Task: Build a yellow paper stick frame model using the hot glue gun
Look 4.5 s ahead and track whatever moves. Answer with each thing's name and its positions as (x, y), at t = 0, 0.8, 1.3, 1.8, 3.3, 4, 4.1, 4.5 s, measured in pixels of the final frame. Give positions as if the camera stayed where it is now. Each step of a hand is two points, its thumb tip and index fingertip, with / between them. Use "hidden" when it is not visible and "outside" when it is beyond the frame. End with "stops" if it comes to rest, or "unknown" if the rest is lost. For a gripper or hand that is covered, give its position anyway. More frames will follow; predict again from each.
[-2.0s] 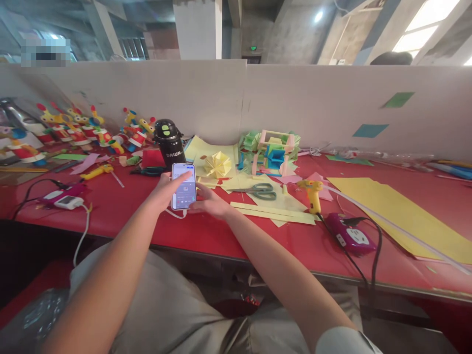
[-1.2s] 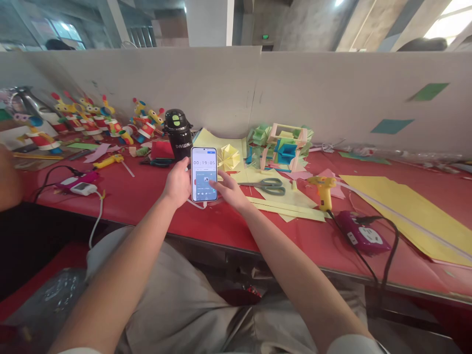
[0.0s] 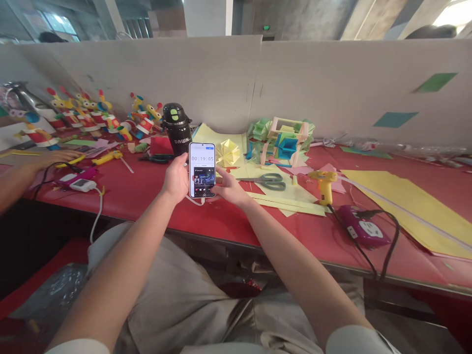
smartphone: (202, 170) (203, 170) (202, 170) (202, 170) (182, 179) stops
yellow paper strip: (285, 200) (285, 200) (285, 200) (285, 200) (285, 200) (264, 198) (263, 197) (261, 181)
left hand: (189, 151)/(201, 151) (190, 153)/(201, 152) (191, 154)/(200, 152) (194, 158)/(200, 153) (180, 162)/(177, 159) (239, 197)/(235, 195) (242, 195)/(237, 195) (227, 179)/(225, 183)
right hand: (211, 191)/(205, 166) (210, 191)/(205, 167) (211, 191)/(205, 167) (210, 192)/(205, 167) (215, 188)/(209, 177) (267, 200)/(269, 197) (265, 197)/(267, 196) (277, 181)/(280, 184)

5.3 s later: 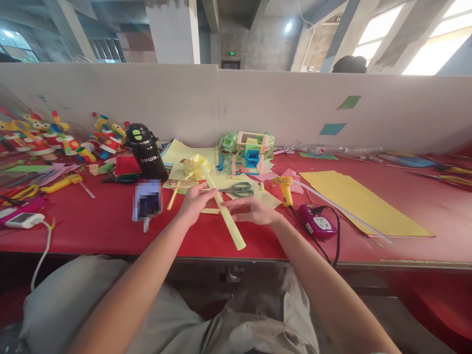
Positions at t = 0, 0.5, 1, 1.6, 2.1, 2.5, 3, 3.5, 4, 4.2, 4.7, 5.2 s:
yellow paper strip: (222, 205) (225, 206) (218, 186) (218, 186) (218, 184) (216, 184) (226, 183) (230, 217) (231, 223) (227, 225) (222, 224) (231, 230)
left hand: (219, 188)/(217, 187) (227, 189)/(223, 186) (223, 185)/(221, 184) (229, 191)/(224, 187) (230, 192)/(228, 187) (218, 184)/(216, 181) (223, 187)/(222, 185) (235, 201)/(234, 203) (233, 200)/(233, 206) (230, 198)/(230, 205) (231, 197)/(230, 203) (228, 193)/(229, 196)
right hand: (234, 219)/(222, 207) (228, 221)/(221, 216) (231, 206)/(228, 209) (233, 196)/(233, 202) (233, 191)/(239, 201) (240, 193)/(235, 198) (244, 185)/(242, 186) (234, 193)/(236, 200) (232, 198)/(237, 204) (231, 197)/(233, 204) (232, 197)/(228, 197) (234, 198)/(225, 195)

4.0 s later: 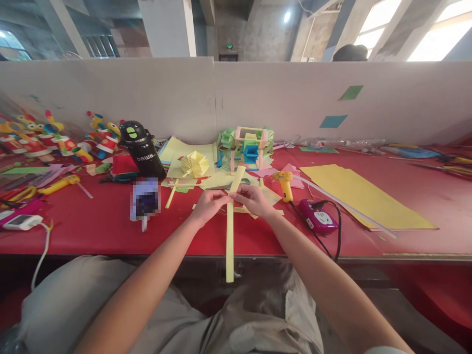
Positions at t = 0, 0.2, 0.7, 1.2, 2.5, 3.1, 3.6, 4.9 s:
yellow paper strip: (230, 220) (225, 223) (221, 222) (230, 228) (225, 201) (227, 181) (232, 190) (229, 195)
left hand: (231, 197)/(231, 203) (229, 195)/(228, 203) (229, 194)/(229, 200) (226, 190)/(227, 194) (215, 193)/(212, 192) (225, 191)/(219, 192) (233, 193)/(231, 195) (231, 196)/(229, 199)
right hand: (230, 196)/(235, 201) (229, 195)/(232, 201) (230, 194)/(227, 194) (233, 196)/(223, 193) (230, 204)/(232, 207) (237, 187)/(233, 186) (233, 189)/(233, 195) (230, 196)/(229, 195)

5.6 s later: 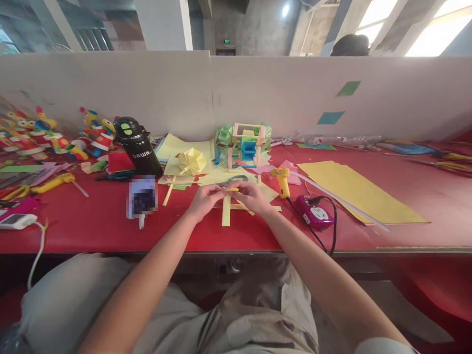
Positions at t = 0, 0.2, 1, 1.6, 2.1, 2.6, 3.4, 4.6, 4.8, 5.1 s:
yellow paper strip: (226, 205) (227, 203) (223, 196) (222, 186) (221, 186) (224, 184) (227, 177) stops
yellow paper strip: (237, 206) (237, 206) (237, 206) (237, 206) (237, 206) (237, 206) (229, 202) (226, 208) (225, 213) (224, 216)
left hand: (228, 192)/(227, 194) (227, 190)/(226, 191) (222, 186)/(218, 180) (215, 181)/(211, 182) (213, 181)/(208, 185) (217, 181)/(213, 176) (225, 203)/(224, 199) (234, 198)/(233, 202) (234, 198)/(233, 204) (227, 191)/(228, 193)
right hand: (229, 192)/(227, 191) (232, 190)/(226, 192) (227, 192)/(226, 186) (231, 189)/(227, 187) (231, 188)/(231, 186) (234, 186)/(234, 185) (251, 173)/(249, 172) (232, 186)/(229, 189) (232, 186)/(229, 190) (229, 196)/(219, 188)

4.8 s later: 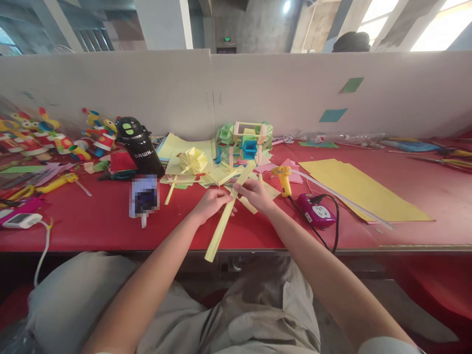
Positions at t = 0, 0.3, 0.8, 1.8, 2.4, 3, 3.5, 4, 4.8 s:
yellow paper strip: (227, 177) (227, 177) (227, 177) (227, 177) (227, 177) (227, 177) (227, 177) (230, 182) (238, 194)
yellow paper strip: (226, 211) (226, 215) (231, 219) (227, 194) (224, 193) (219, 191) (239, 195) (244, 194) (243, 200)
left hand: (236, 197)/(234, 203) (229, 190)/(230, 192) (232, 193)/(232, 188) (217, 181)/(207, 172) (221, 181)/(214, 179) (210, 176)/(207, 175) (221, 188)/(224, 177) (222, 197)/(230, 191) (229, 200)/(236, 201)
right hand: (234, 185)/(231, 189) (231, 195)/(221, 187) (232, 192)/(220, 183) (228, 195)/(229, 197) (227, 195)/(230, 194) (228, 201)/(223, 192) (235, 186)/(235, 183) (243, 184)/(243, 179) (243, 178)/(248, 184)

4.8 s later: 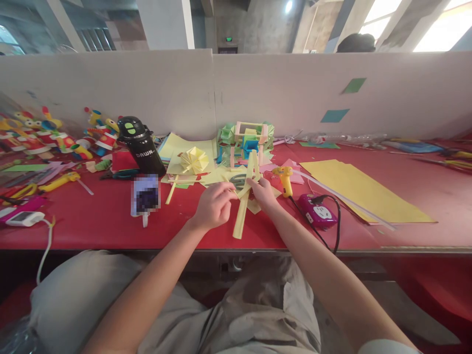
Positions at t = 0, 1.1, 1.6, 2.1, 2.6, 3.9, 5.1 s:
yellow paper strip: (240, 194) (235, 195) (231, 199) (233, 209) (233, 213) (236, 216) (227, 214)
yellow paper strip: (244, 200) (233, 221) (234, 224) (236, 236) (234, 237) (241, 239) (223, 235)
left hand: (230, 199)/(236, 201) (227, 186)/(222, 179) (229, 189)/(222, 183) (230, 188)/(227, 185) (232, 189)/(228, 188) stops
right hand: (244, 178)/(249, 184) (238, 180)/(235, 183) (233, 186)/(235, 194) (229, 195)/(235, 189) (229, 195)/(235, 193) (230, 195)/(232, 193) (230, 193)/(231, 191)

